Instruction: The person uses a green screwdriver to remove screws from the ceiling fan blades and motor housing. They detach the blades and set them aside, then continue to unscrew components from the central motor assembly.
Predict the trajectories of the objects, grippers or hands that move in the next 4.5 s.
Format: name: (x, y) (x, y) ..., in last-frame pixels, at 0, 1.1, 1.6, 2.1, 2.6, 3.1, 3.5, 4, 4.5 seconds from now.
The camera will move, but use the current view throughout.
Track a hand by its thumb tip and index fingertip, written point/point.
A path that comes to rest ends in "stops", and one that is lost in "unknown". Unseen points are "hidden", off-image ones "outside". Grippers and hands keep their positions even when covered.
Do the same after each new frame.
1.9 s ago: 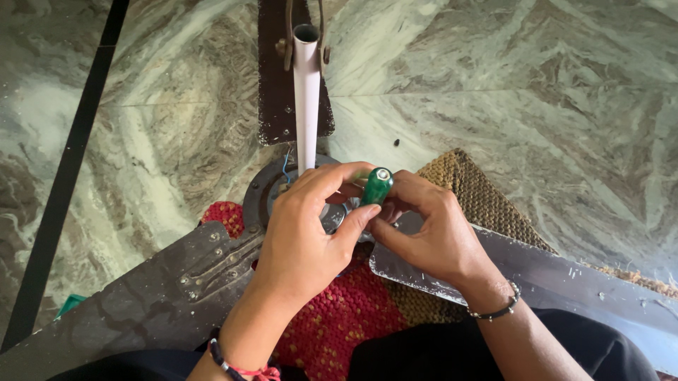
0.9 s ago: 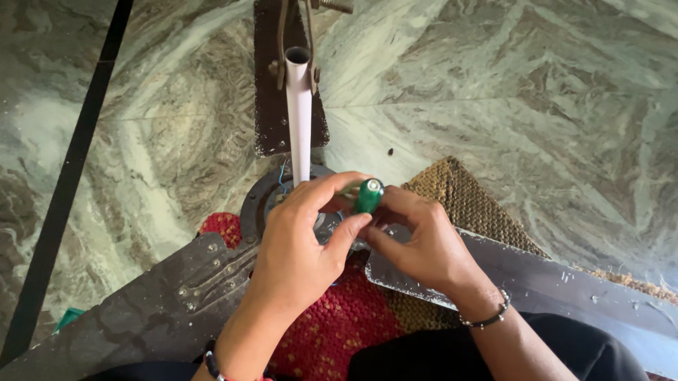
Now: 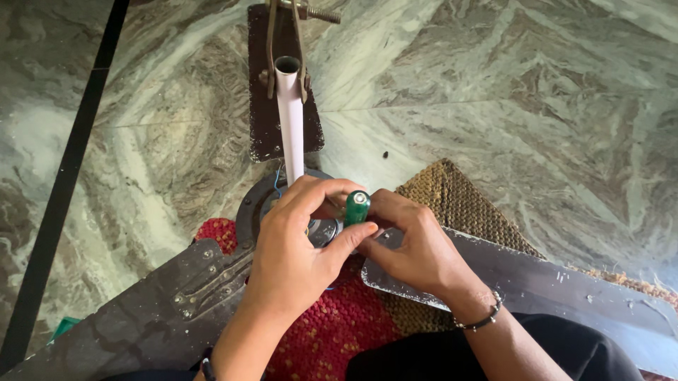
left hand: (372, 227)/(355, 189) (367, 227)/(352, 192) (361, 222)/(353, 178) (353, 219)/(357, 170) (358, 221)/(358, 175) (371, 224)/(357, 186) (363, 224)/(354, 186) (359, 218)/(360, 177) (360, 220)/(357, 176)

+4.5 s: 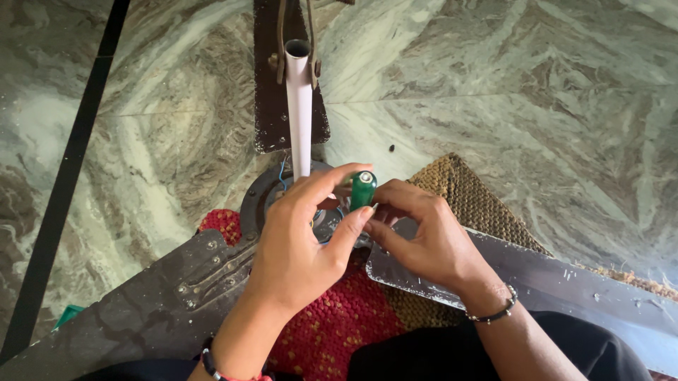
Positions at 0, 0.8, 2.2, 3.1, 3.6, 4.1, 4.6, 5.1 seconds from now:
left hand: (367, 213)/(364, 168) (369, 212)/(362, 169) (364, 214)/(361, 173) (368, 216)/(373, 173) (376, 218)/(355, 185) (372, 211)/(357, 178) (362, 207)/(360, 166) (372, 217)/(362, 172)

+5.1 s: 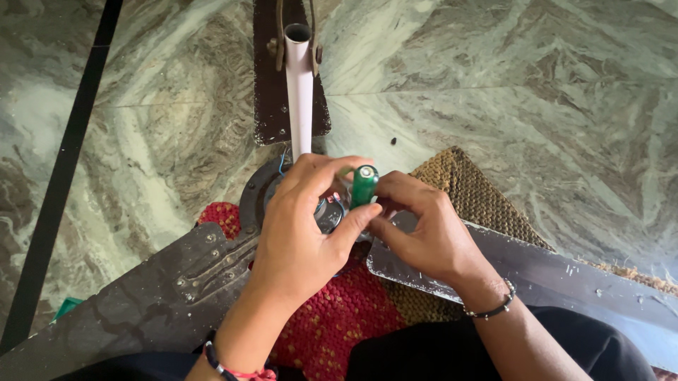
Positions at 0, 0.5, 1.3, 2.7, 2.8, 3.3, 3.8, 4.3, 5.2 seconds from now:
left hand: (374, 210)/(365, 165) (382, 211)/(360, 173) (376, 208)/(349, 180) (373, 207)/(365, 160) (368, 198)/(367, 160) (379, 206)/(358, 172) (386, 211)/(351, 186) (374, 202)/(355, 170) (376, 201)/(362, 168)

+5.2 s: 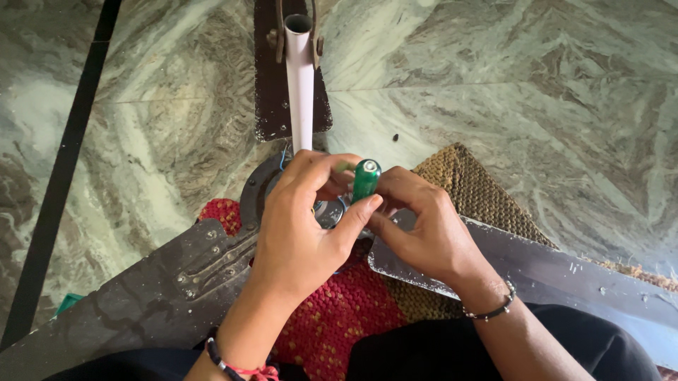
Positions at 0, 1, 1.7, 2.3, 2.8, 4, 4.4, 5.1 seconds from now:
green screwdriver: (364, 182) (365, 181) (369, 187) (361, 193) (345, 180) (347, 179) (330, 188) (342, 191)
left hand: (376, 197)/(362, 163) (368, 204)/(368, 149) (368, 207)/(370, 153) (383, 212)/(356, 175) (365, 194)/(343, 162) (353, 196)/(342, 164) (352, 200)/(343, 188) (361, 204)/(352, 191)
right hand: (366, 217)/(365, 194) (367, 221)/(358, 193) (364, 221)/(359, 194) (362, 230)/(359, 201) (360, 225)/(358, 198) (359, 244)/(361, 226) (364, 223)/(360, 207) (379, 201)/(362, 195)

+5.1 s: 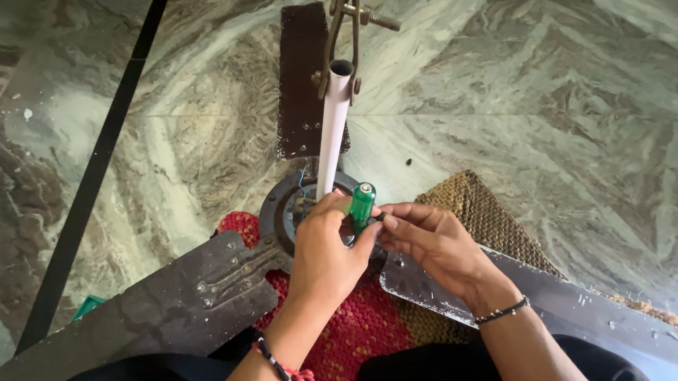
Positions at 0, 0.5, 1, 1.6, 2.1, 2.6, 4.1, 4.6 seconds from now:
green screwdriver: (361, 210) (380, 195) (404, 164) (388, 162) (387, 164) (385, 179) (377, 189) (373, 158)
dark brown fan blade: (538, 309) (538, 309) (538, 309) (538, 309) (538, 309) (538, 309) (564, 211) (498, 145)
small dark screw: (380, 217) hidden hidden (430, 155) (416, 171) stops
left hand: (378, 223)/(370, 210) (386, 197)/(383, 196) (417, 173)/(408, 186) (399, 166)/(402, 168) (400, 169)/(403, 170) (393, 194)/(400, 189) (393, 194)/(388, 199) (392, 156)/(389, 166)
right hand: (394, 220)/(377, 214) (398, 200)/(387, 195) (424, 180)/(423, 167) (424, 170)/(426, 162) (425, 170)/(426, 159) (421, 201)/(422, 185) (463, 265)/(427, 164) (463, 188)/(474, 159)

